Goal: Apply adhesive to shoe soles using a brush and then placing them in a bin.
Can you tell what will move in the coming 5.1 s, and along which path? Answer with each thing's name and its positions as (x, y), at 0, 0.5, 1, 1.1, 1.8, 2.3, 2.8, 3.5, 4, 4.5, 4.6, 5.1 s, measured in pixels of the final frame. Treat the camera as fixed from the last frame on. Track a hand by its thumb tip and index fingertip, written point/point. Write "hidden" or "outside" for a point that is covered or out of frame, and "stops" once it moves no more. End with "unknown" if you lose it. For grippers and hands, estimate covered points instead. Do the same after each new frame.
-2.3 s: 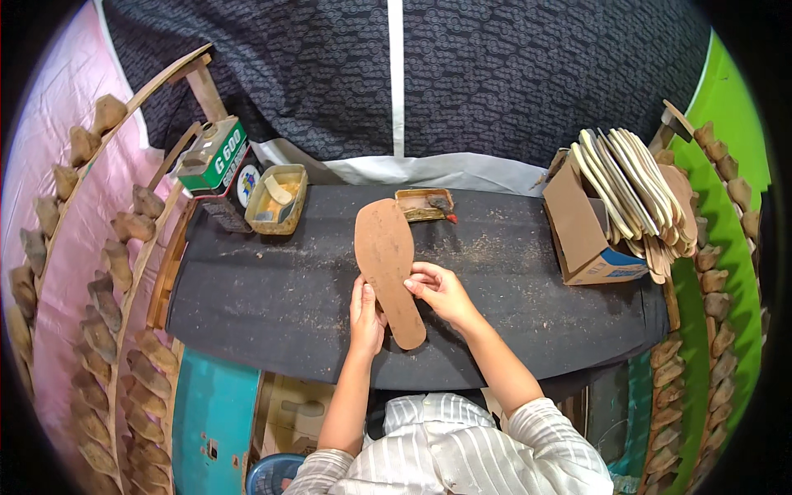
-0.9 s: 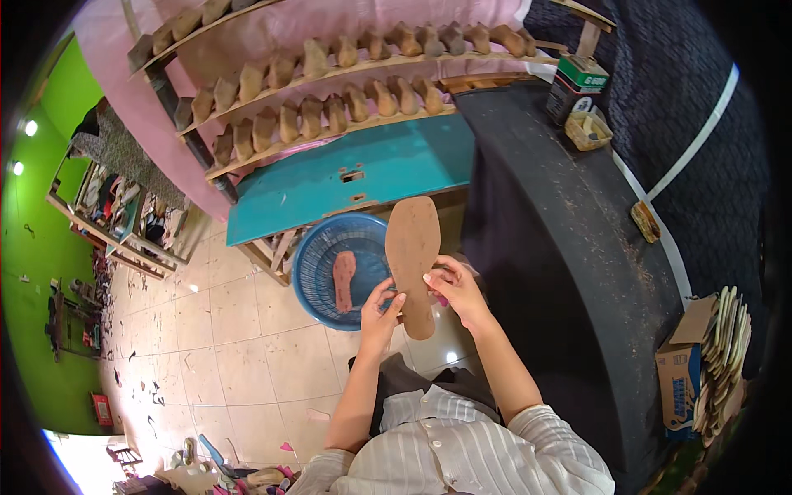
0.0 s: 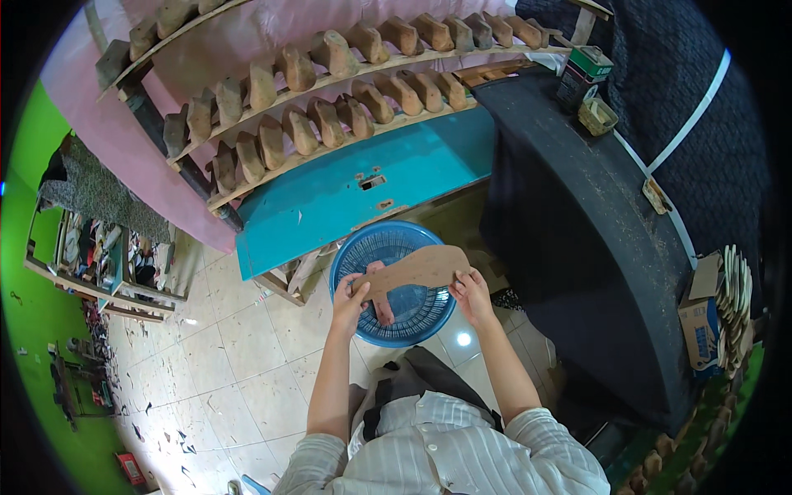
brown shoe sole: (411, 270) (409, 272) (399, 289) (396, 291) (401, 298) (399, 294) (402, 286) stops
left hand: (368, 283)/(362, 276) (365, 260)/(358, 255) (389, 258)/(381, 251) (388, 263)/(380, 253) (398, 283)/(388, 264) (391, 274)/(384, 264) (391, 288)/(388, 287) (580, 299)/(579, 296) (651, 325)/(651, 323) (687, 300)/(687, 298) stops
right hand: (460, 268)/(458, 268) (447, 287)/(448, 284) (420, 316)/(427, 314) (411, 316)/(420, 314) (407, 313)/(418, 317) (407, 311)/(414, 311) (422, 296)/(429, 296) (592, 330)/(594, 332) (669, 353)/(671, 356) (738, 346)/(743, 343) stops

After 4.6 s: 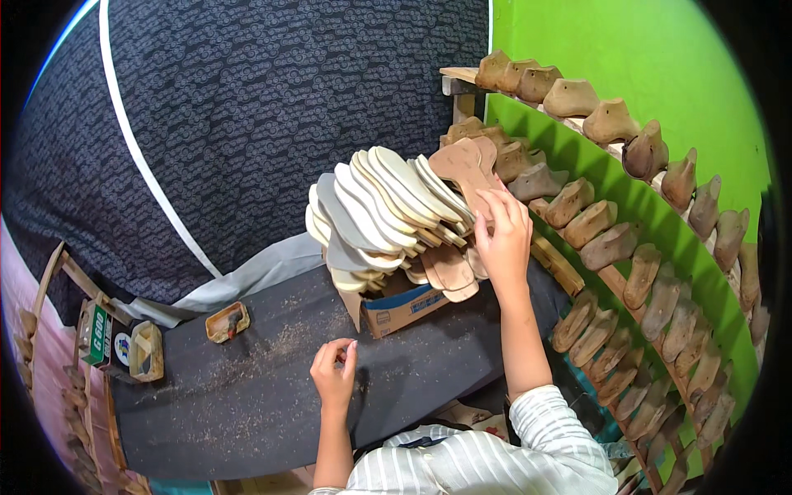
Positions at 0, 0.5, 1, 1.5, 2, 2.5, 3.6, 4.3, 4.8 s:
brown shoe sole: (470, 179) (463, 179) (456, 173) (317, 410) (277, 443) (223, 399) (231, 387) stops
red-handled glue brush: (233, 323) (233, 323) (233, 323) (233, 323) (233, 323) (233, 323) (199, 360) (185, 377) (185, 378)
left hand: (352, 345)/(349, 346) (354, 345)/(351, 346) (363, 374)/(360, 375) (302, 454)/(299, 402) (262, 468)/(262, 425) (199, 407)/(224, 384) (206, 389)/(239, 378) (202, 393)/(232, 375) (203, 397)/(232, 378)
right hand: (480, 218)/(482, 196) (473, 219)/(484, 186) (476, 242)/(502, 199) (391, 438)/(373, 401) (353, 458)/(325, 431) (265, 389)/(260, 379) (212, 371)/(194, 356) (203, 392)/(182, 379) (198, 399)/(187, 387)

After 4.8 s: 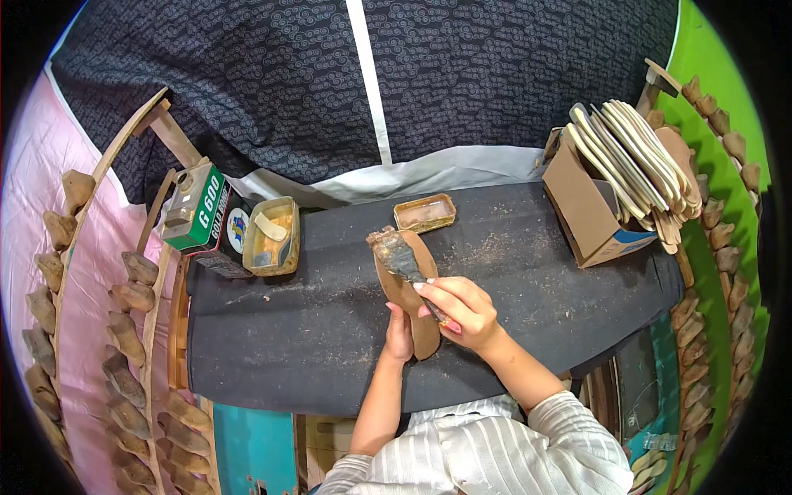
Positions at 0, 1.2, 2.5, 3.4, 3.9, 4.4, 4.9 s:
brown shoe sole: (411, 295) (400, 292) (397, 293) (398, 291) (395, 292) (389, 289) (383, 290)
red-handled glue brush: (413, 276) (406, 294) (423, 284) (445, 270) (437, 271) (422, 294) (418, 318)
left hand: (386, 303)/(421, 283) (380, 302)/(412, 286) (372, 301)/(407, 285) (373, 300)/(416, 283) (370, 301)/(409, 283) (366, 301)/(399, 280) (359, 298)/(398, 277)
right hand: (422, 306)/(423, 289) (423, 324)/(413, 304) (430, 307)/(428, 285) (448, 293)/(447, 274) (441, 299)/(442, 281) (432, 320)/(428, 302) (432, 336)/(420, 318)

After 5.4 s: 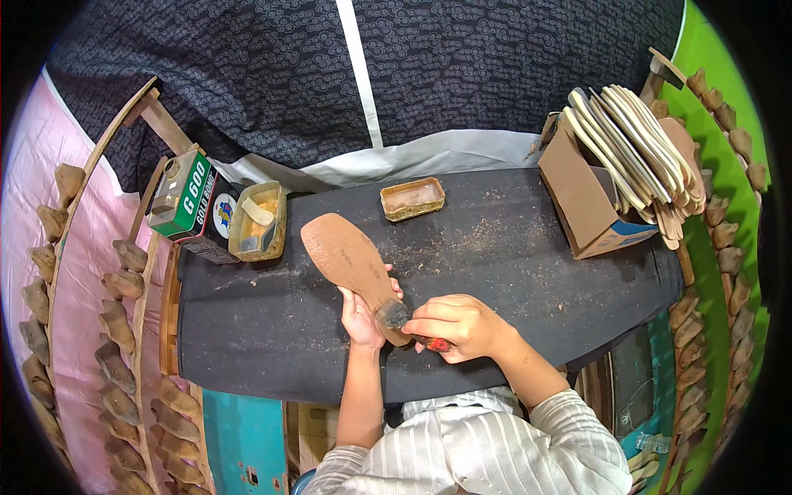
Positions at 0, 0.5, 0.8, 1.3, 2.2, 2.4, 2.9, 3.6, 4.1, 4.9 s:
brown shoe sole: (358, 276) (351, 275) (349, 277) (344, 279) (336, 282) (334, 281) (344, 276) (353, 268) (356, 267) (342, 273)
red-handled glue brush: (410, 325) (407, 330) (407, 334) (413, 338) (421, 342) (413, 329) (445, 279) (428, 198) (433, 197) (404, 323)
right hand: (421, 343)/(408, 327) (420, 350)/(405, 334) (421, 353)/(406, 337) (425, 353)/(410, 339) (435, 358)/(418, 343) (430, 351)/(417, 336) (460, 294)/(451, 277) (435, 204)/(430, 193) (440, 205)/(433, 193) (419, 338)/(407, 324)

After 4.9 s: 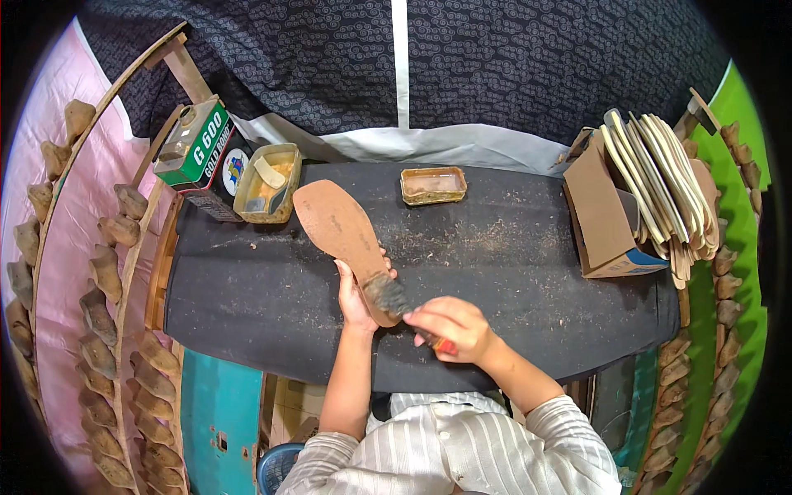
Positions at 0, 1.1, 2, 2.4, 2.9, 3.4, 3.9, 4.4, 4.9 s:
brown shoe sole: (349, 249) (339, 251) (335, 252) (334, 253) (340, 251) (341, 252) (365, 251) stops
red-handled glue brush: (408, 312) (417, 318) (430, 335) (440, 317) (430, 337) (435, 330) (470, 204) (459, 183) (451, 187)
left hand: (331, 260)/(373, 245) (321, 262)/(355, 242) (317, 263)/(352, 240) (315, 263)/(349, 241) (320, 263)/(356, 242) (322, 262)/(356, 242) (341, 261)/(386, 250) (344, 261)/(386, 251) (350, 261)/(389, 250)
right hand: (420, 330)/(412, 315) (426, 340)/(419, 324) (451, 356)/(432, 342) (448, 338)/(444, 323) (441, 353)/(431, 338) (448, 344)/(437, 330) (478, 218)/(477, 202) (467, 189)/(460, 176) (462, 204)/(457, 183)

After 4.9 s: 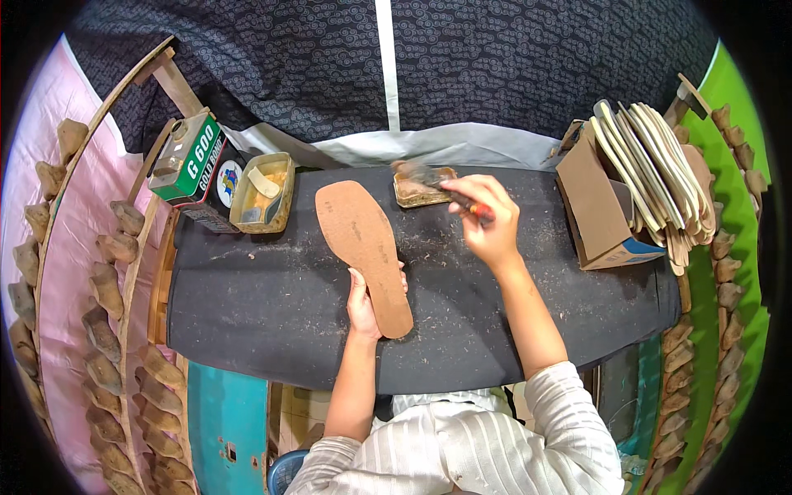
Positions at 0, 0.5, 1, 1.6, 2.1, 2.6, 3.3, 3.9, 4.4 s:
brown shoe sole: (366, 255) (366, 253) (353, 254) (353, 255) (390, 257) (391, 259) (398, 259) (398, 258) (376, 255)
red-handled glue brush: (443, 188) (415, 235) (421, 300) (434, 336) (431, 236) (454, 272) (449, 237) (461, 229) (428, 315)
left hand: (347, 267)/(385, 254) (348, 267)/(385, 254) (335, 270)/(367, 250) (332, 269)/(371, 251) (369, 271)/(393, 256) (371, 275)/(392, 254) (377, 277)/(399, 257) (377, 275)/(396, 256) (359, 270)/(378, 251)
right hand: (455, 204)/(449, 184) (423, 257)/(417, 238) (431, 323)/(425, 304) (451, 349)/(438, 334) (445, 265)/(437, 242) (460, 296)/(460, 277) (460, 262)/(455, 247) (466, 249)/(465, 229) (436, 329)/(427, 312)

